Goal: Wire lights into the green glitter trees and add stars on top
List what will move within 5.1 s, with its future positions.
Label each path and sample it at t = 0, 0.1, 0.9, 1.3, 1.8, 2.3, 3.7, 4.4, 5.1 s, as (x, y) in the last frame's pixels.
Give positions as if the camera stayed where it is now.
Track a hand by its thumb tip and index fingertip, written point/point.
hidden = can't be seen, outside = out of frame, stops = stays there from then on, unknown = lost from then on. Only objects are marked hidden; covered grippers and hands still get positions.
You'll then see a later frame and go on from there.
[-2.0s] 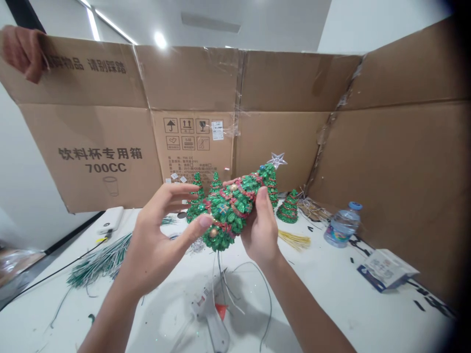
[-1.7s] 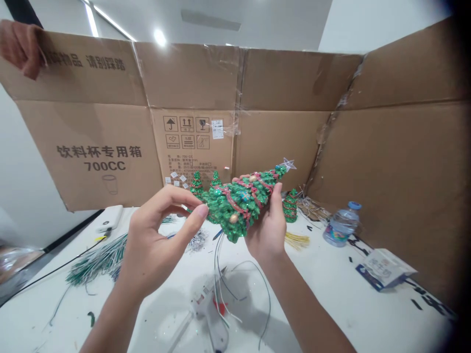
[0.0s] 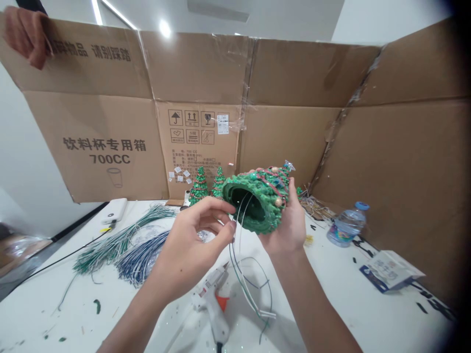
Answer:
decorated green glitter tree with star and wires: (258, 198) (257, 199) (256, 200) (255, 199) (253, 200) (253, 199) (248, 200) (253, 199) (254, 199)
left hand: (237, 223)/(236, 216) (239, 222)/(234, 214) (239, 227)/(234, 219) (230, 226)/(233, 222) (230, 222)/(236, 218) (234, 221)/(236, 221) (230, 220)/(234, 222) (230, 230)/(235, 223) (229, 234)/(237, 225)
right hand: (292, 173)/(273, 169) (291, 173)/(272, 169) (292, 173)/(271, 170) (291, 174)/(271, 171) (292, 175)/(264, 173) (293, 175)/(265, 172) (282, 175)/(259, 173) (289, 173)/(266, 170) (291, 173)/(267, 171)

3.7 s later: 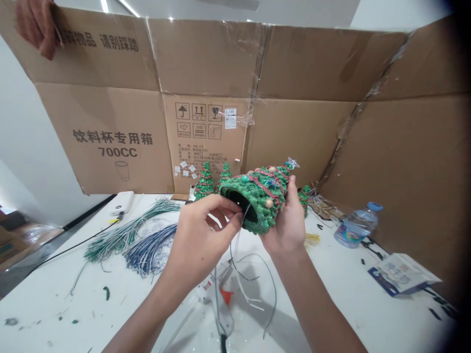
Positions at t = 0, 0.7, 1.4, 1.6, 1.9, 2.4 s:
left hand: (239, 215)/(243, 217) (238, 225)/(244, 218) (237, 230)/(245, 220) (237, 228)/(242, 224) (235, 228)/(243, 227) (244, 231)/(247, 227)
right hand: (295, 170)/(270, 168) (302, 169)/(277, 166) stops

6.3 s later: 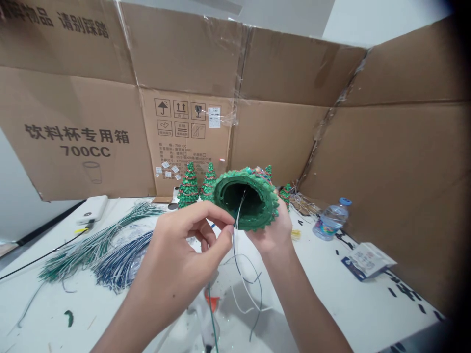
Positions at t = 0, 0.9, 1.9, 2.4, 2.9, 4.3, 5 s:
decorated green glitter tree with star and wires: (247, 198) (248, 198) (247, 198) (248, 197) (247, 198) (233, 199) (230, 200)
left hand: (227, 229)/(234, 232) (228, 236)/(237, 239) (226, 221)/(228, 221) (218, 225)/(227, 214) (225, 222)/(220, 219) (179, 179)/(208, 173) (182, 177)/(207, 172)
right hand: (268, 172)/(259, 168) (268, 174)/(259, 164) (275, 172)/(262, 166) (299, 169)/(264, 166) (291, 183)/(270, 172) (295, 188)/(266, 171) (290, 190)/(260, 171)

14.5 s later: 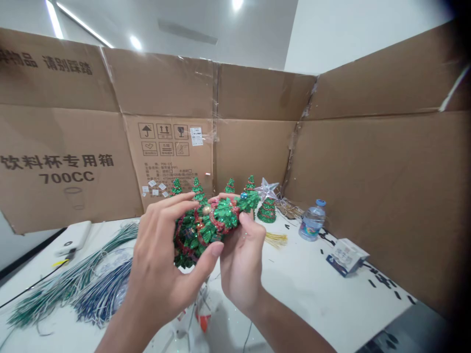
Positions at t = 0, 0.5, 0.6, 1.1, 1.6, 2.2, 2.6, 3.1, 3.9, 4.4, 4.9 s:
left hand: (217, 238)/(203, 206) (215, 239)/(204, 208) (215, 238)/(204, 208) (212, 235)/(201, 212) stops
right hand: (242, 209)/(226, 200) (228, 215)/(218, 198) (229, 215)/(216, 199) (232, 210)/(216, 196) (226, 210)/(212, 201) (228, 211)/(206, 203) (229, 212)/(211, 207) (228, 211)/(210, 205) (231, 209)/(211, 207) (229, 210)/(206, 204) (228, 210)/(208, 202)

